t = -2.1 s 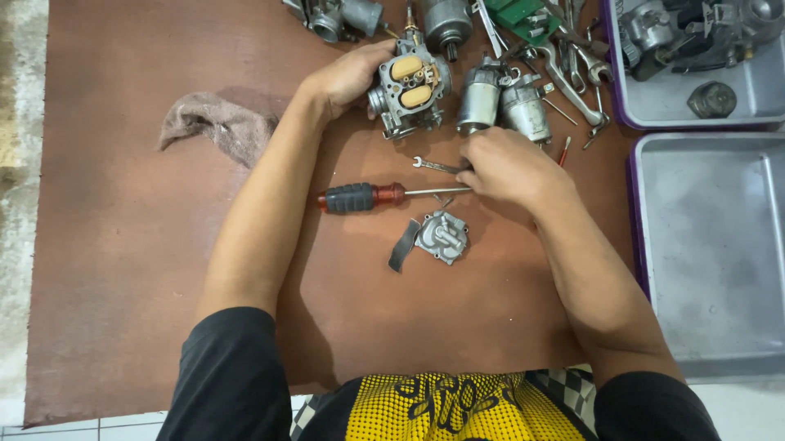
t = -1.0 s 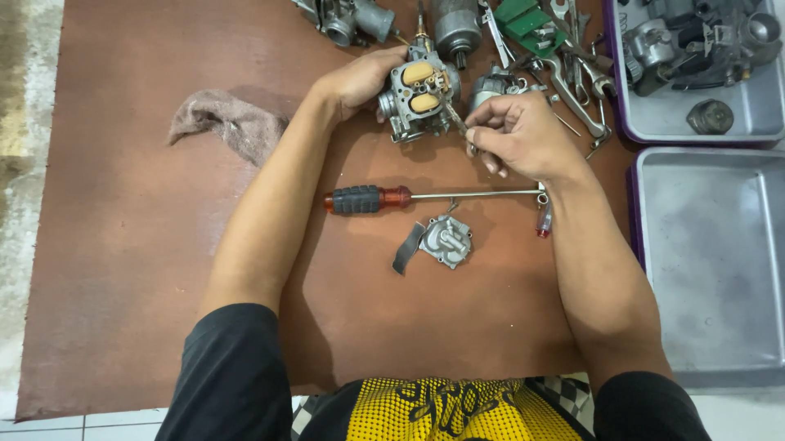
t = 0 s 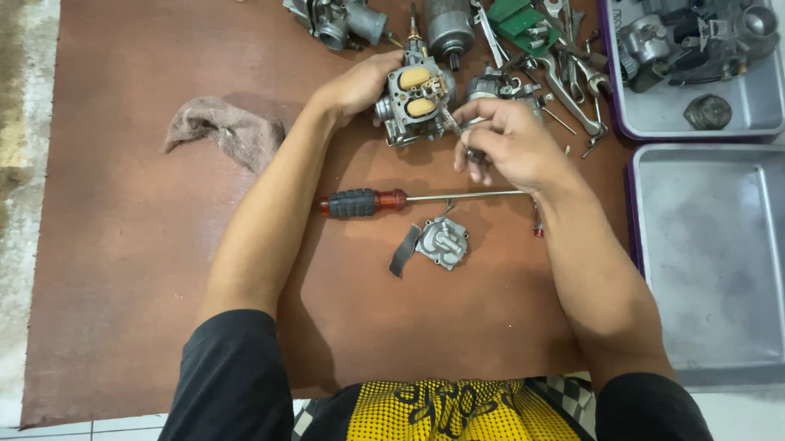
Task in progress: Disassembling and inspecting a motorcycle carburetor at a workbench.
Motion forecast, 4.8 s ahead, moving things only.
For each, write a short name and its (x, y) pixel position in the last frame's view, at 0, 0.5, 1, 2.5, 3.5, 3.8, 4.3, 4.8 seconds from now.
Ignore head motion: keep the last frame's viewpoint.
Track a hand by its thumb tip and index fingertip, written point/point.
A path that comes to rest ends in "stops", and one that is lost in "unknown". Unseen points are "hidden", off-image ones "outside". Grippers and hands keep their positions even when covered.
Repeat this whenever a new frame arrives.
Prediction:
carburetor body with yellow floats: (415, 98) (417, 96) (419, 96) (418, 99) (414, 97) (414, 99) (419, 112) (427, 133)
small open-end wrench: (456, 127) (415, 128) (420, 129) (478, 80) (450, 109) (447, 107) (457, 112) (473, 98)
left hand: (402, 64)/(426, 74) (403, 64)/(425, 76) (403, 64)/(423, 75) (404, 66)/(429, 71) (401, 60)/(425, 71) (401, 62)/(424, 74) (412, 72)/(435, 81) (425, 92)/(441, 102)
right hand: (466, 133)/(452, 126) (413, 143)/(407, 124) (419, 140)/(418, 126) (475, 74)/(485, 76) (457, 107)/(464, 120) (450, 109)/(447, 121) (459, 112)/(471, 112) (455, 81)/(488, 90)

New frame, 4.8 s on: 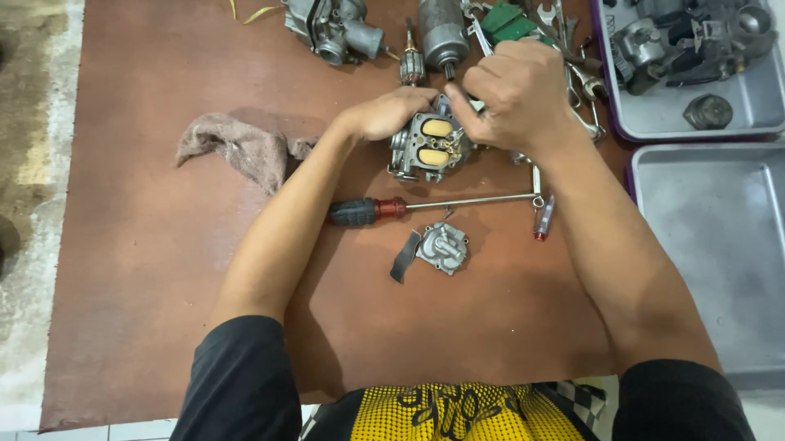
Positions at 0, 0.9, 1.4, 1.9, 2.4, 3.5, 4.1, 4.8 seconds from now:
small open-end wrench: (473, 108) (465, 148) (465, 153) (468, 155) (467, 157) (468, 157) (505, 140) (591, 107)
thin brass jet tube: hidden (444, 136) (444, 136) (444, 137) (444, 137) (445, 136) (464, 127) (510, 105)
right hand: (455, 92)/(487, 99) (444, 145)/(452, 130) (447, 146)/(449, 128) (444, 148)/(449, 129) (444, 148)/(445, 131) (450, 143)/(446, 132) (478, 134)/(469, 119) (532, 110)/(533, 98)

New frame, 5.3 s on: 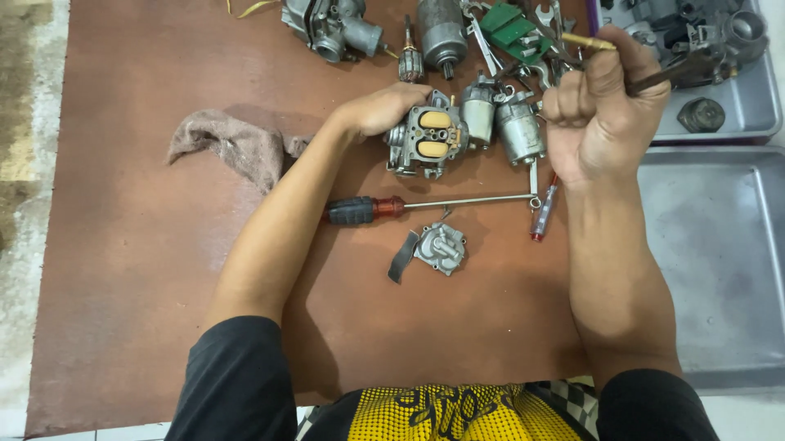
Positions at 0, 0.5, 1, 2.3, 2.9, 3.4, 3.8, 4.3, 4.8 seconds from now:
small open-end wrench: (662, 76) (661, 67) (649, 53) (632, 10) (578, 30) (510, 72) (504, 75) (512, 112) (613, 112)
thin brass jet tube: (587, 42) (587, 29) (578, 20) hidden (493, 48) (455, 121) (444, 133) (461, 110) hidden
right hand: (607, 65)/(596, 56) (612, 50)/(600, 39) (601, 37)/(590, 30) outside/(561, 7) (519, 36)/(516, 32) (462, 125)/(454, 105) (452, 143)/(444, 124) (472, 125)/(466, 105) (700, 82)/(707, 78)

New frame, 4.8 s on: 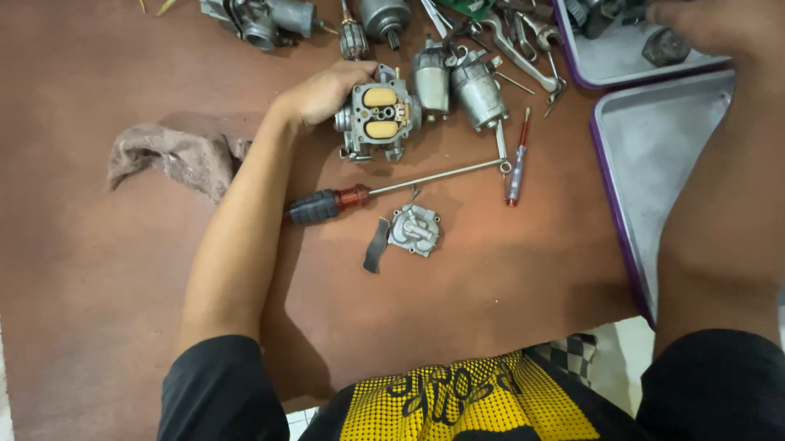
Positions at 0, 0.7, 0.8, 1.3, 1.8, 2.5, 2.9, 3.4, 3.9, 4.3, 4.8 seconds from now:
small open-end wrench: (564, 67) (648, 52) (648, 53) (645, 44) (525, 96) (425, 159) (423, 168) (419, 169) stops
left hand: (370, 82)/(379, 95) (371, 80)/(384, 93) (372, 77)/(388, 88) (372, 85)/(390, 94) (372, 78)/(391, 89) (372, 78)/(391, 89) (372, 78)/(390, 90) (373, 73)/(395, 86) (373, 74)/(395, 87) (373, 71)/(397, 86) (368, 89)/(390, 93)
right hand: (652, 19)/(660, 14) (672, 63)/(657, 52) (671, 64)/(660, 52) (649, 57)/(662, 47) (533, 105)/(525, 98) (438, 163)/(445, 158) (439, 167)/(435, 158) (406, 162)/(376, 92) (407, 126)/(401, 91) (406, 127)/(405, 93) (393, 146)/(400, 102)

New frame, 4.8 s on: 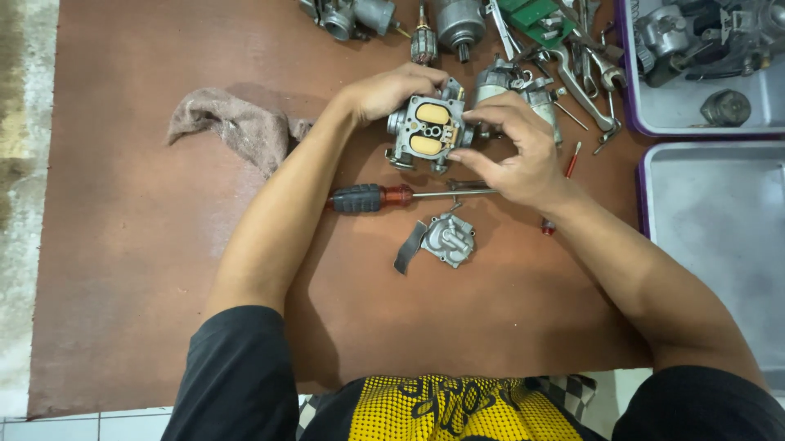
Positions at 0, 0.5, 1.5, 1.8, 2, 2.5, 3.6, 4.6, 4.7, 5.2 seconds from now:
right hand: (451, 156)/(470, 114) (450, 154)/(466, 118) (462, 146)/(471, 107) (461, 146)/(472, 114) (461, 145)/(472, 115) (460, 156)/(467, 110) (454, 165)/(452, 103) (456, 160)/(465, 88) (452, 163)/(470, 82) (446, 174)/(467, 88)

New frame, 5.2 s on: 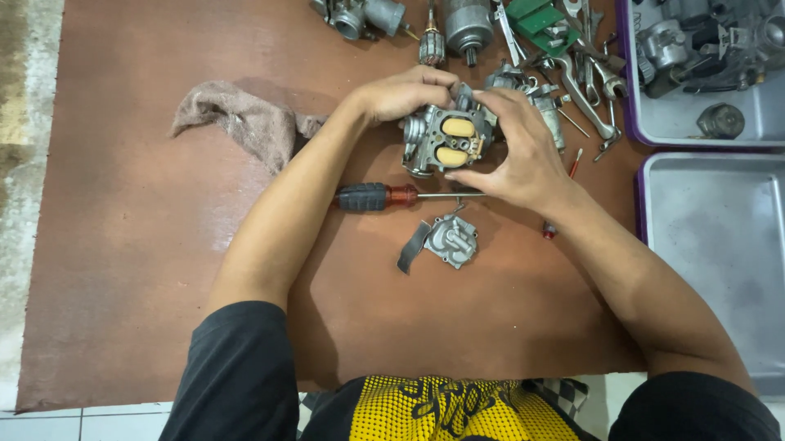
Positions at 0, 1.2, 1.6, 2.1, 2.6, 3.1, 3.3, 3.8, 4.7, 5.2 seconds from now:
carburetor body with yellow floats: (448, 136) (452, 143) (480, 113) (496, 112) (502, 116) (498, 112) (495, 111) (513, 101) (493, 36) (489, 33)
left hand: (451, 103)/(463, 109) (430, 38)/(466, 100) outside/(479, 63) outside/(497, 44) (389, 2)/(501, 46) (415, 28)/(507, 39) (434, 37)/(507, 38) (425, 10)/(511, 31) (462, 13)/outside (456, 8)/(472, 1)
right hand: (452, 177)/(477, 92) (460, 175)/(475, 105) (484, 157)/(522, 83) (483, 153)/(537, 81) (477, 158)/(543, 81) (473, 157)/(540, 83) (474, 155)/(539, 83) (498, 150)/(534, 68) (524, 54)/(504, 26) (537, 24)/(501, 0)

